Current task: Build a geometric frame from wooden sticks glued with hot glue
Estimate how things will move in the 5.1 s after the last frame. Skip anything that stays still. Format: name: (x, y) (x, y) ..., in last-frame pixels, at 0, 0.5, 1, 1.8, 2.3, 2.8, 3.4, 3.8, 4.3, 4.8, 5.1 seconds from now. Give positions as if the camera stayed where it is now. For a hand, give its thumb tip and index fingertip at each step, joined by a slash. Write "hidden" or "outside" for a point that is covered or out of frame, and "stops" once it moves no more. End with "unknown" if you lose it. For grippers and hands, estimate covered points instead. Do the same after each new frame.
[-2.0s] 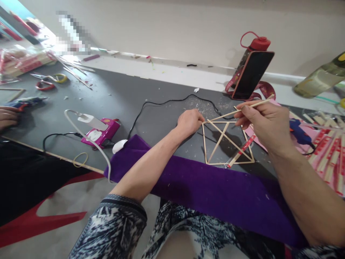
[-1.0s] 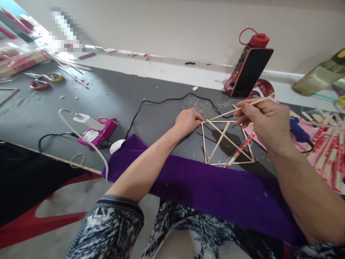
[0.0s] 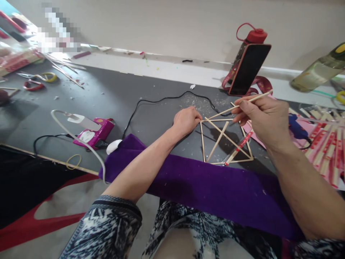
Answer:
long wooden stick: (238, 106) (237, 107) (239, 107) (237, 108) (238, 115) (238, 117) (239, 117) (239, 116) (239, 116) (239, 116) (234, 113)
left hand: (197, 119)/(200, 121) (197, 120)/(201, 120) (198, 120)/(201, 120) (199, 110)/(199, 117) (202, 111)/(209, 107) (196, 120)/(200, 117) (199, 121)/(200, 122) (199, 121)/(201, 122) (208, 123)/(214, 118) (217, 121)/(220, 120) (215, 121)/(218, 120)
right hand: (239, 103)/(235, 104) (240, 104)/(235, 105) (240, 104)/(235, 105) (239, 106)/(235, 105) (241, 113)/(238, 107) (240, 116)/(237, 114) (242, 116)/(237, 117) (242, 113)/(237, 117) (241, 114)/(236, 117) (241, 115)/(235, 116) (231, 130)/(229, 125)

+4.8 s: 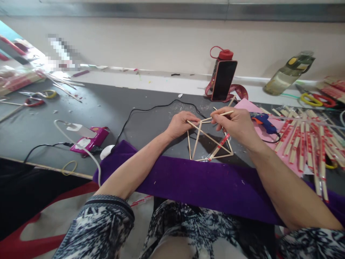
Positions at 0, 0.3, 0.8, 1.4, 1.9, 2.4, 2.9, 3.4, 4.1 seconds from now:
left hand: (199, 123)/(202, 122) (198, 123)/(201, 123) (197, 123)/(201, 123) (199, 123)/(201, 124) (198, 124)/(201, 124) (198, 124)/(201, 124) (198, 124)/(201, 124) (198, 124)/(201, 124) (179, 121)/(183, 121)
right hand: (213, 116)/(211, 118) (210, 129)/(209, 125) (212, 135)/(212, 137) (218, 132)/(216, 129) (217, 127)/(215, 121) (219, 125)/(217, 118) (220, 125)/(216, 118) (221, 125)/(217, 119) (221, 126)/(217, 121)

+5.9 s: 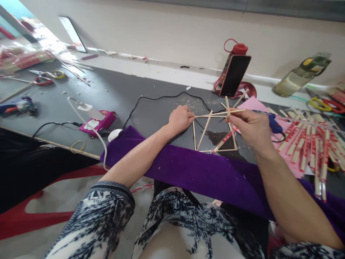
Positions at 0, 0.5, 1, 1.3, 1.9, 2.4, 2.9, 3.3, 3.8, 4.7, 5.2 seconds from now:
left hand: (193, 117)/(193, 119) (193, 118)/(193, 120) (192, 121)/(190, 122) (194, 123)/(190, 125) (194, 119)/(194, 117) (210, 113)/(210, 115) (215, 118)/(222, 115) (203, 114)/(209, 112) (218, 114)/(218, 114) (224, 117)/(225, 119) (227, 117)/(226, 120)

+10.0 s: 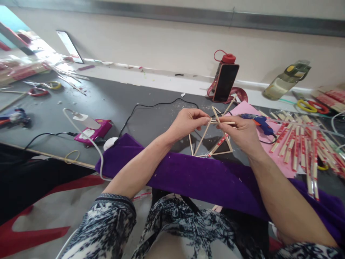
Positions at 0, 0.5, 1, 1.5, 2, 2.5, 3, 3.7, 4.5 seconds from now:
left hand: (209, 121)/(210, 122) (215, 125)/(221, 120) (220, 122)/(222, 118) (220, 121)/(222, 120) (221, 122)/(216, 119) (220, 124)/(218, 121) (220, 123)/(220, 123) stops
right hand: (219, 125)/(215, 120) (219, 124)/(216, 120) (217, 124)/(215, 121) (217, 124)/(215, 121) (217, 125)/(216, 120) (218, 125)/(217, 122) (218, 124)/(218, 120) (220, 129)/(220, 117) (235, 113)/(236, 107)

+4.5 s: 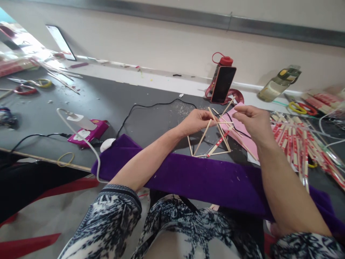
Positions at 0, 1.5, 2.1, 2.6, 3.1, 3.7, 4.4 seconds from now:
long wooden stick: (217, 123) (215, 124) (216, 122) (213, 121) stops
left hand: (219, 124)/(218, 125) (217, 124)/(218, 124) (217, 125)/(218, 123) (210, 118)/(216, 114) (210, 113)/(216, 112) (213, 114)/(217, 113) (210, 115)/(214, 113)
right hand: (233, 115)/(234, 109) (235, 117)/(232, 115) (227, 124)/(225, 118) (227, 122)/(225, 119) (227, 118)/(223, 116) (225, 117)/(222, 115) (217, 120)/(216, 114)

